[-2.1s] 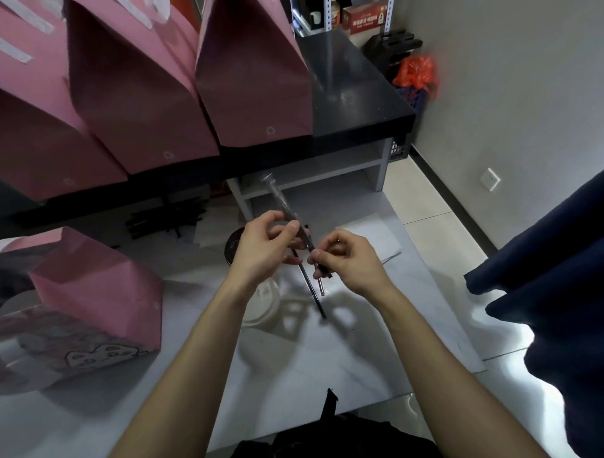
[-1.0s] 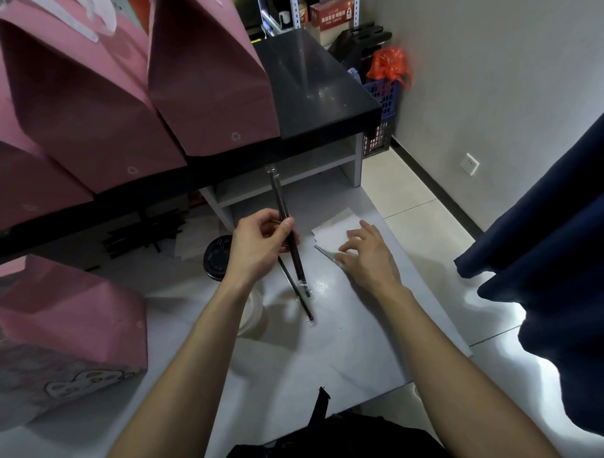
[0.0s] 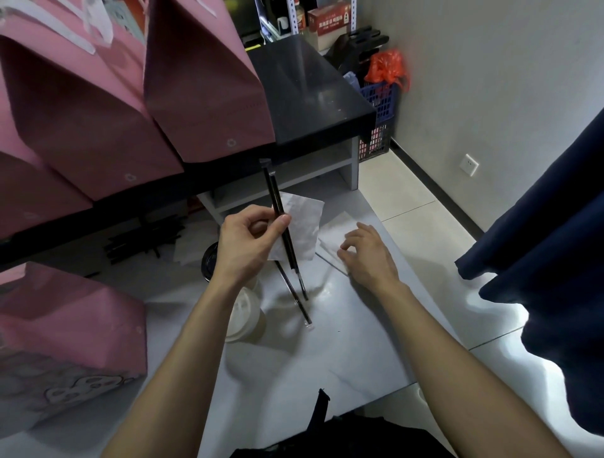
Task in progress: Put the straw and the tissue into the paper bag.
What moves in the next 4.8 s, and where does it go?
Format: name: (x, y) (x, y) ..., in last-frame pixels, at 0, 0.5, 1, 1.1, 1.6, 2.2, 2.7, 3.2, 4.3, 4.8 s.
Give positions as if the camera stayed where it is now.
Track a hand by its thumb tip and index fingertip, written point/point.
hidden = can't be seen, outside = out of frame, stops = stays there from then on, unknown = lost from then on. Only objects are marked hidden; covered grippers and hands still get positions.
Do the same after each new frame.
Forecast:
bunch of wrapped black straws: (281, 219) (293, 223) (262, 213) (263, 211) (270, 217) (278, 223) (276, 215) (237, 207) outside hidden
white tissue: (297, 225) (317, 241) (284, 217) (283, 216) (290, 228) (294, 224) (298, 220) (256, 240) outside hidden
white tissue: (338, 236) (340, 202) (342, 235) (342, 235) (339, 242) (329, 195) (302, 224) (258, 244) outside hidden
folded white tissue: (336, 257) (333, 269) (331, 281) (334, 281) (328, 272) stops
pink cat-print bag with white handles: (57, 340) (57, 340) (57, 340) (57, 340) (57, 340) (57, 340) (57, 340) (57, 340) (49, 352) (39, 359)
left hand: (288, 218)/(284, 221) (300, 222)/(300, 225) (265, 208)/(267, 213) (266, 206)/(267, 212) (276, 216)/(276, 221) (279, 210)/(283, 216) (277, 207)/(280, 211) (236, 200)/(242, 197) outside outside
right hand: (342, 250)/(344, 250) (361, 192)/(342, 199) (327, 271)/(328, 264) (329, 264)/(335, 268) (348, 219)/(351, 219) (342, 186)/(350, 178) (319, 204)/(314, 208) (254, 221)/(252, 213) outside outside

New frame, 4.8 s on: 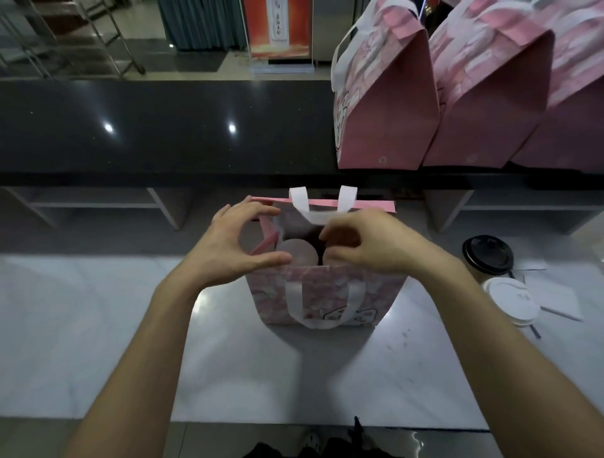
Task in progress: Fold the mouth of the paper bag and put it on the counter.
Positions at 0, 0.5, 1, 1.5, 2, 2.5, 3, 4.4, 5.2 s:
left hand: (291, 257)/(279, 210) (272, 281)/(259, 194) (279, 265)/(283, 224) (287, 270)/(300, 192) (273, 241)/(276, 208) (269, 230)/(265, 221) (276, 237)/(281, 226) (317, 241)/(315, 238) (267, 241)/(273, 232)
right hand: (326, 249)/(321, 238) (375, 284)/(391, 208) (373, 267)/(387, 189) (374, 260)/(373, 213) (374, 244)/(376, 222) (374, 244)/(376, 227) (368, 245)/(373, 235) (341, 242)/(344, 248) (372, 253)/(376, 244)

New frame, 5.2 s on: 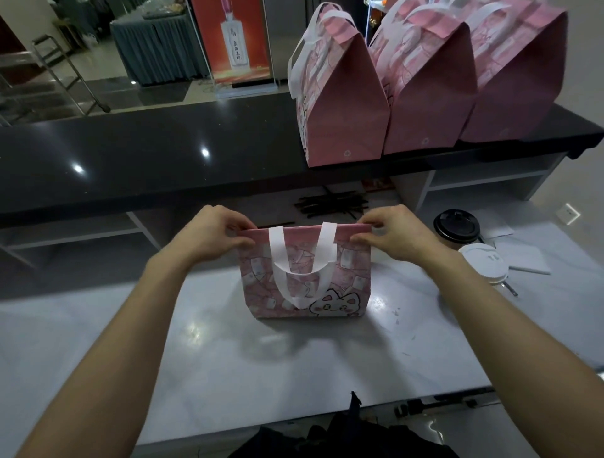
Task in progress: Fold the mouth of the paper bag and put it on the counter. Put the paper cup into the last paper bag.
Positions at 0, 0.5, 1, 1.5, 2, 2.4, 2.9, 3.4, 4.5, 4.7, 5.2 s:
pink cat-print bag with white handles: (306, 270) (306, 270) (314, 267) (321, 266) (287, 270) (212, 200) (233, 135) (256, 121) (257, 111) stops
left hand: (251, 244)/(255, 234) (241, 239)/(252, 233) (248, 236)/(240, 229) (327, 337)/(285, 264) (294, 358)/(249, 267) (203, 288)/(143, 186) (236, 200)/(193, 118) (255, 161)/(216, 99) (235, 184)/(211, 141) (172, 246)/(166, 219) outside
right hand: (351, 239)/(353, 231) (362, 234)/(361, 234) (354, 265)/(359, 268) (344, 337)/(365, 254) (307, 346)/(330, 262) (223, 285)/(261, 186) (248, 196)/(275, 124) (298, 240)/(310, 216) (282, 258)/(290, 237) (240, 269)/(247, 247) (20, 336)/(33, 312)

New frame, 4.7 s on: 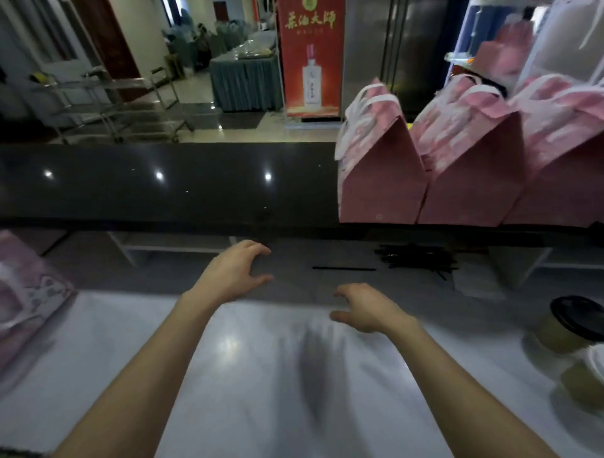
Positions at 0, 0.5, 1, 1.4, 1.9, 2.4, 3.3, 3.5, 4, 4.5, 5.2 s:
pink cat-print bag with white handles: (26, 295) (26, 295) outside outside (119, 296) (316, 321) (437, 331) (429, 328) stops
paper cup with black lid: (571, 326) (571, 326) (571, 326) (571, 326) (571, 326) (571, 326) (571, 326) (567, 323) (559, 280) (487, 266) (431, 302)
left hand: (275, 278)/(271, 250) (56, 360)/(53, 341) outside outside outside (235, 331)/(247, 321) (467, 282)/(469, 272) (495, 288)/(496, 282) (449, 276)/(459, 275) (426, 319)/(412, 268) (396, 305)/(395, 231)
right hand: (330, 313)/(335, 290) (132, 335)/(142, 313) (6, 351)/(26, 331) (8, 295)/(48, 227) (145, 279)/(145, 265) (373, 331)/(377, 322) (594, 355)/(581, 332) (578, 324)/(595, 303) (569, 271)/(577, 245) (530, 222)/(503, 220) (454, 322)/(424, 273)

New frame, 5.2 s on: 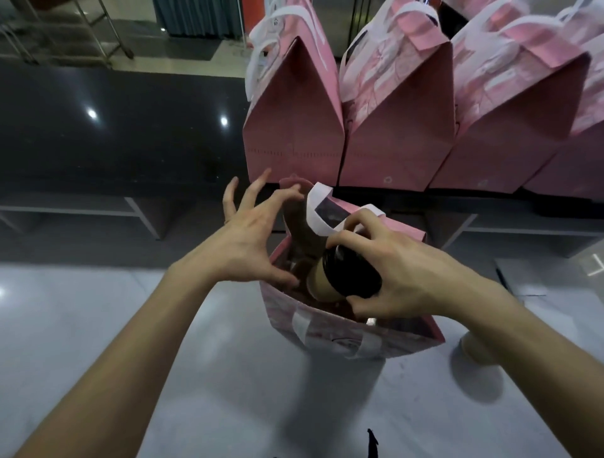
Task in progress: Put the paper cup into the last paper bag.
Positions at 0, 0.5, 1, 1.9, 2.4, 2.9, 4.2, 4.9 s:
pink cat-print bag with white handles: (344, 293) (335, 283) (339, 282) (346, 283) (345, 279) (347, 283) (344, 289) (358, 298)
paper cup with black lid: (342, 274) (349, 290) (303, 267) (305, 276) (345, 283) (350, 284) (314, 284) (318, 279)
left hand: (298, 280)/(303, 195) (306, 307)/(299, 186) (303, 325)/(299, 196) (310, 324)/(300, 196) (315, 317)/(297, 195) (319, 322)/(304, 199) (315, 330)/(301, 203) (382, 239)/(368, 225)
right hand: (351, 302)/(328, 247) (352, 313)/(331, 256) (305, 282)/(287, 242) (322, 297)/(283, 245) (357, 299)/(321, 246) (362, 279)/(322, 250) (320, 300)/(298, 251) (460, 252)/(426, 250)

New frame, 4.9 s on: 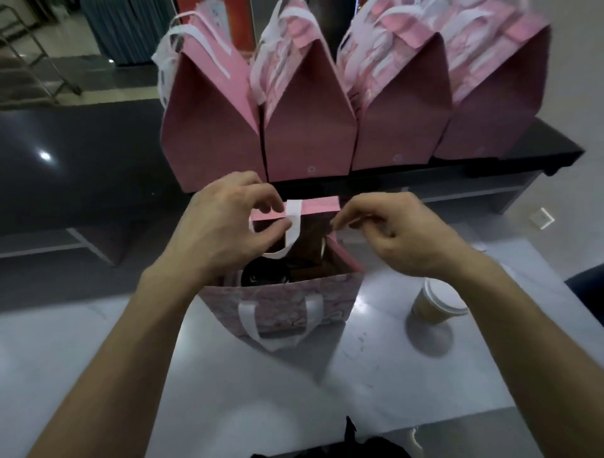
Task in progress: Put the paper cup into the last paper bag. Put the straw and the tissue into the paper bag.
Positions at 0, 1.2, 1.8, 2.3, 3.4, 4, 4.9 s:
folded white tissue: hidden hidden hidden hidden hidden (494, 281) (483, 274)
pink cat-print bag with white handles: (281, 279) (270, 281) (306, 277) (309, 276) (197, 279) stops
paper cup with white lid: (439, 301) (332, 185) (286, 246) (303, 271) (323, 266) hidden hidden
wrapped black straw: hidden hidden hidden hidden (455, 283) (444, 286) (461, 248)
wrapped black straw: hidden hidden hidden hidden (457, 257) (490, 267) (463, 244)
left hand: (292, 221)/(282, 211) (256, 276)/(266, 246) (255, 302)/(258, 187) (256, 305)/(260, 190) (441, 257)/(430, 237) (441, 275)/(428, 280) (473, 270)/(469, 251)
right hand: (363, 221)/(334, 225) (338, 144)/(330, 135) (293, 270)/(273, 215) (312, 277)/(286, 238) (468, 277)/(470, 280) (497, 281)/(500, 283) (492, 273)/(491, 275)

